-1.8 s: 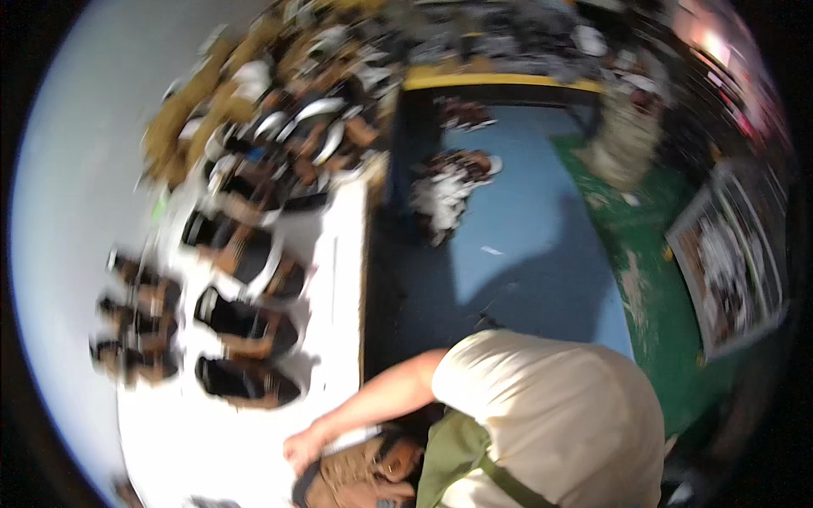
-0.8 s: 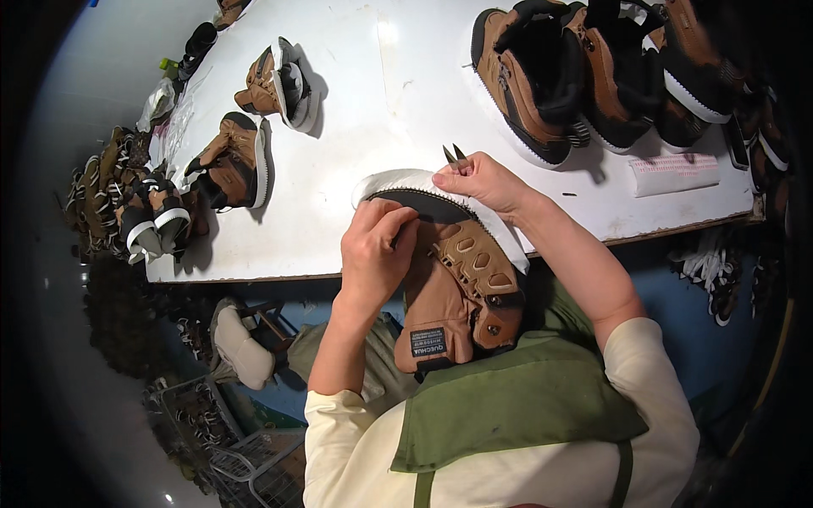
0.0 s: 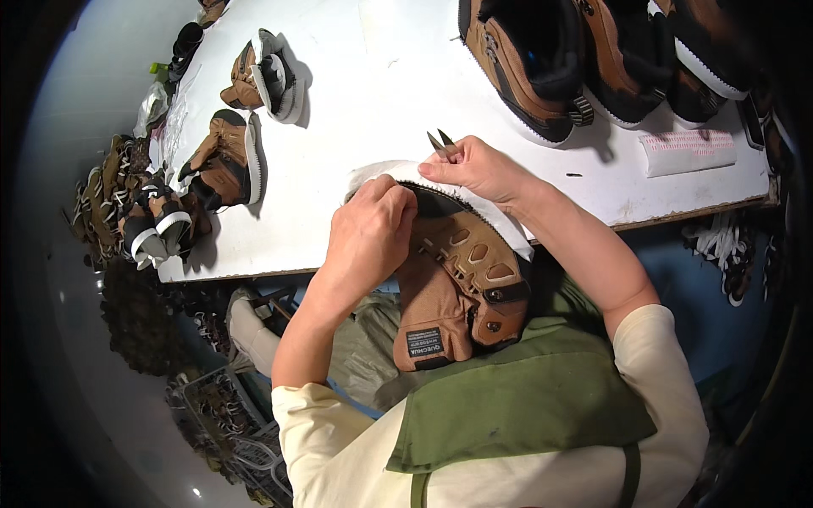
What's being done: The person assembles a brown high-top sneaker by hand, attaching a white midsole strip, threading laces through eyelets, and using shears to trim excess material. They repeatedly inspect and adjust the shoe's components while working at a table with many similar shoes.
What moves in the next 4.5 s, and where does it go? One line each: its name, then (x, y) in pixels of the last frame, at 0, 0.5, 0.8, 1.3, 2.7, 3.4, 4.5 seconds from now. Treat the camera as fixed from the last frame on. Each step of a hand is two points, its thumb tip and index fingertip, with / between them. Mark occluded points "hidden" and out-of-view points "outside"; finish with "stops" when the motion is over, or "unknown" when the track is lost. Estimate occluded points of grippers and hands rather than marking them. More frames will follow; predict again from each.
pink thread snips: (446, 149) (445, 151) (451, 150) (453, 146) (446, 202) (450, 194) (444, 191)
left hand: (406, 212)/(406, 210) (403, 228)/(405, 222) (402, 266)/(402, 259) (400, 252)/(397, 246) (419, 238)/(409, 231) stops
right hand: (416, 169)/(439, 184) (415, 172)/(435, 187) (418, 169)/(436, 184) (424, 168)/(427, 178) (459, 214)/(441, 189) (438, 207)/(443, 192) (436, 203)/(440, 191)

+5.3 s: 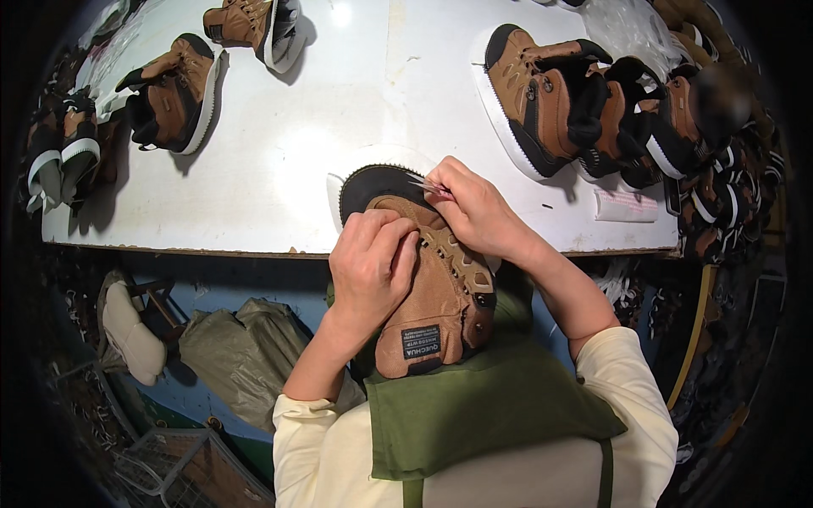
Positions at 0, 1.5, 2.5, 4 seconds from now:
brown high-top sneaker upper with white strip: (429, 267) (429, 272) (425, 287) (430, 276)
pink thread snips: (434, 189) (471, 170) (479, 185) (487, 209)
left hand: (408, 234)/(407, 226) (407, 208)/(409, 202) (444, 226)/(454, 208) (429, 251)/(420, 248)
right hand: (438, 198)/(435, 188) (452, 181)/(439, 174) (462, 196)/(450, 191) (489, 222)/(480, 202)

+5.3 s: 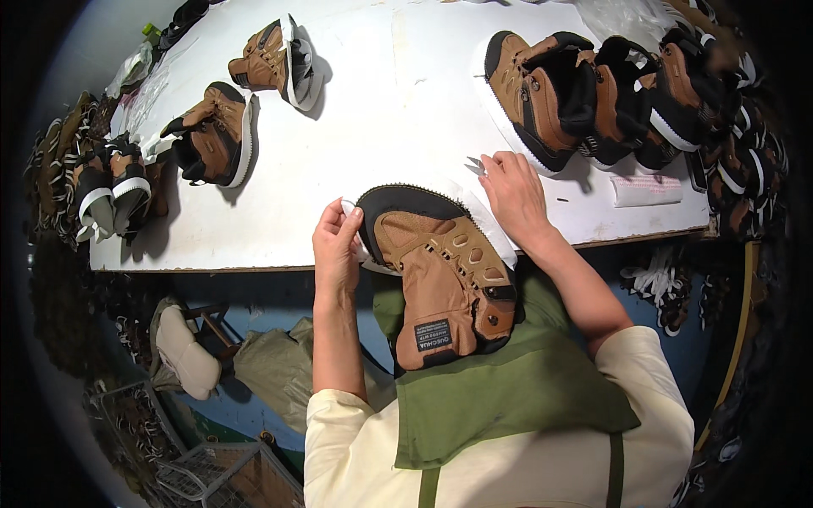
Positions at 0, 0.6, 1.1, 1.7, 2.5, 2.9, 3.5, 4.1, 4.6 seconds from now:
brown high-top sneaker upper with white strip: (438, 269) (438, 261) (445, 254) (448, 257) (443, 262) (443, 259) (449, 265) (453, 258) (453, 267)
pink thread snips: (479, 168) (474, 168) (477, 164) (488, 169) (482, 167) (481, 171) (497, 177) stops
white sheet of red stickers: (647, 190) (647, 190) (647, 190) (647, 190) (647, 190) (647, 190) (647, 190) (633, 195) (648, 229)
left hand: (356, 207)/(353, 197) (357, 189)/(365, 193) (373, 188)/(386, 205) (381, 190)/(385, 208) (367, 194)/(376, 207) (356, 195)/(360, 215) (347, 190)/(358, 193) (362, 189)/(374, 190) (323, 186)/(332, 181)
right hand: (485, 180)/(485, 158) (462, 190)/(455, 182) (472, 177)/(470, 181) (488, 175)/(486, 170) (484, 180)/(477, 178) (470, 190)/(466, 183) (568, 200)/(567, 190) (669, 187)/(671, 196) (706, 229)/(703, 214)

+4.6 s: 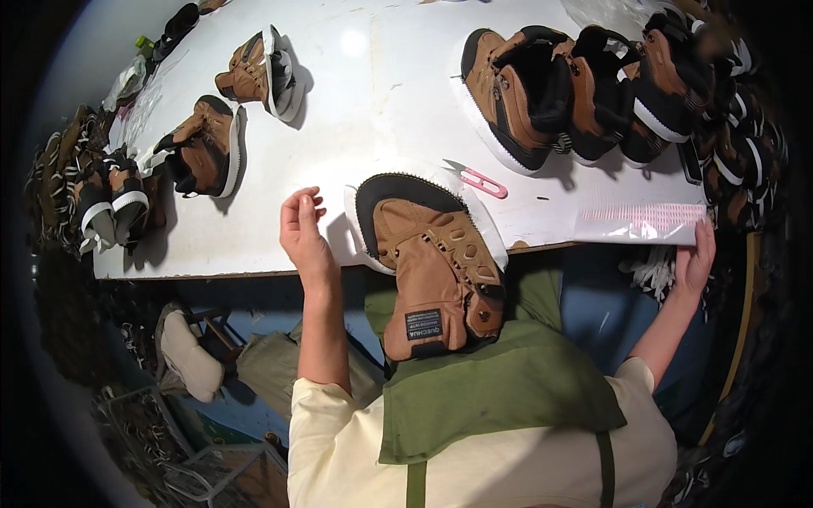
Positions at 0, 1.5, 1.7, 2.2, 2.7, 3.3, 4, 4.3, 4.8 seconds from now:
white sheet of red stickers: (639, 224) (476, 159) (477, 162) (477, 163) (497, 185) (629, 176) stops
left hand: (306, 194)/(315, 188) (406, 193)/(395, 171) (415, 197)/(406, 176) (413, 196)/(408, 180) (402, 225)/(396, 217) (387, 239)/(385, 238) (409, 213)/(405, 212) (399, 217)/(396, 217) (404, 218)/(400, 219)
right hand: (699, 223)/(696, 207) (488, 169)/(469, 151) (490, 174)/(468, 155) (491, 176)/(471, 146) (542, 186)/(527, 164) (654, 181)/(652, 181) (426, 194)/(412, 182) (418, 206)/(398, 191) (420, 203)/(411, 178)

